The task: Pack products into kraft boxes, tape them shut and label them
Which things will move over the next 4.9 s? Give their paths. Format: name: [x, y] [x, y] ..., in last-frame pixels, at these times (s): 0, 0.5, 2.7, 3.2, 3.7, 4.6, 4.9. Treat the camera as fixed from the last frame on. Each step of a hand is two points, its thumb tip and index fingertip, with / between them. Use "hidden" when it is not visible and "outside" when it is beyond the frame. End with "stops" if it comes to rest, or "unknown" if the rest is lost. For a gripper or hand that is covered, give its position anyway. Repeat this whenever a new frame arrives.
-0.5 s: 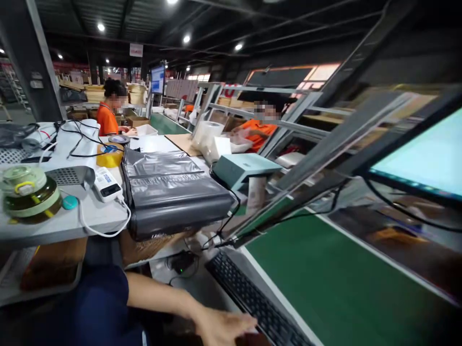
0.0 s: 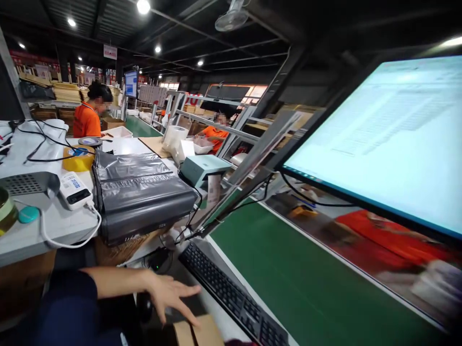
small kraft cardboard box: [199, 333] outside [207, 341] outside outside outside outside
left hand: [163, 329]/[200, 330] [193, 320]/[193, 314] outside unknown

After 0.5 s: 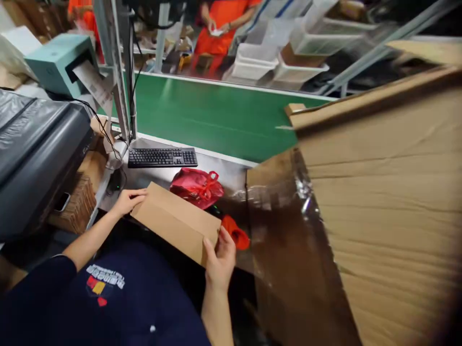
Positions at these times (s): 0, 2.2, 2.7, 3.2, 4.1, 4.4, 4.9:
small kraft cardboard box: [177, 223] [162, 195] [171, 206] [183, 220] [177, 217] [181, 222] [178, 245]
orange tape dispenser: [236, 234] [236, 234] [236, 234] [236, 234] [232, 230] [243, 250] [183, 223]
left hand: [147, 197]/[148, 192] [183, 211]/[186, 209] unknown

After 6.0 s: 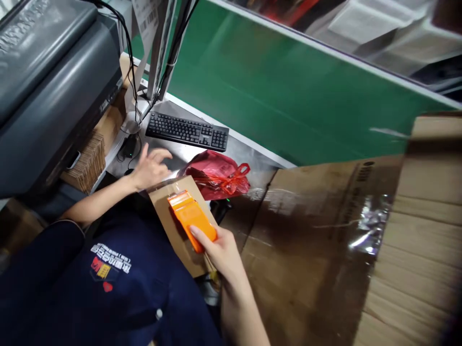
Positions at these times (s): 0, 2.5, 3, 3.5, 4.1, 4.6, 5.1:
small kraft cardboard box: [180, 227] [191, 212] [201, 231] [200, 231] [182, 194] [183, 193] [172, 181]
orange tape dispenser: [192, 220] hidden [252, 329] [250, 319] [219, 272] [211, 255] [211, 244]
left hand: [167, 170]/[161, 175] [178, 207]/[195, 188] [184, 206]/[194, 186] [186, 206]/[193, 183] [176, 241]/[198, 222] [175, 245]/[199, 228] [180, 239]/[174, 226]

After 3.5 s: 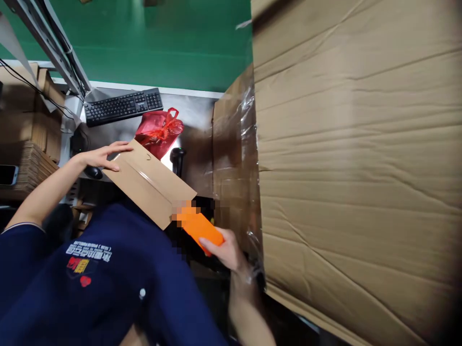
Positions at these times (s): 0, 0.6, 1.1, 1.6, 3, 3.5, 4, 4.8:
small kraft cardboard box: [149, 184] [120, 161] [119, 160] [114, 156] [110, 152] [125, 162] [131, 168] [137, 156]
orange tape dispenser: [200, 229] [164, 206] [158, 198] [161, 190] [196, 167] stops
red plastic bag of products: [159, 132] [159, 132] [159, 132] [159, 132] [179, 98] [116, 158] [109, 166] [129, 153]
left hand: [121, 167]/[130, 149] [132, 202]/[144, 177] [132, 205]/[146, 182] [142, 201]/[134, 194] [68, 134]/[81, 125] [113, 146]/[127, 149] [109, 138]/[112, 138] [114, 123]/[118, 119]
right hand: [199, 238]/[203, 242] [165, 216]/[167, 218] [157, 201]/[162, 207] [156, 204]/[158, 198] [193, 74]/[201, 74] [136, 156]/[125, 157] [104, 160]/[108, 168] [122, 173]/[122, 155]

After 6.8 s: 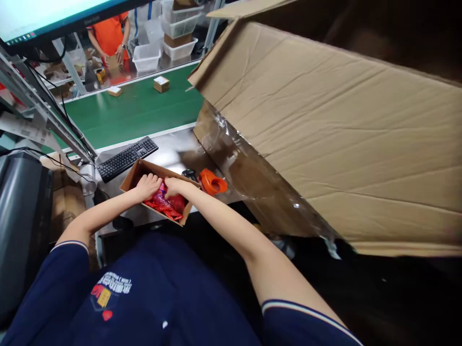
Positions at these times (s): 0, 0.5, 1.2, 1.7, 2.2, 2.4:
small kraft cardboard box: [160, 192] [161, 196] [163, 181] [165, 180] [163, 192] [163, 191]
red plastic bag of products: [163, 199] [158, 197] [168, 184] [162, 186] stops
left hand: [152, 192]/[157, 184] [152, 202]/[150, 180] [154, 191]/[151, 175] [161, 196]/[170, 184] [137, 182]/[132, 168] [149, 190]/[128, 170]

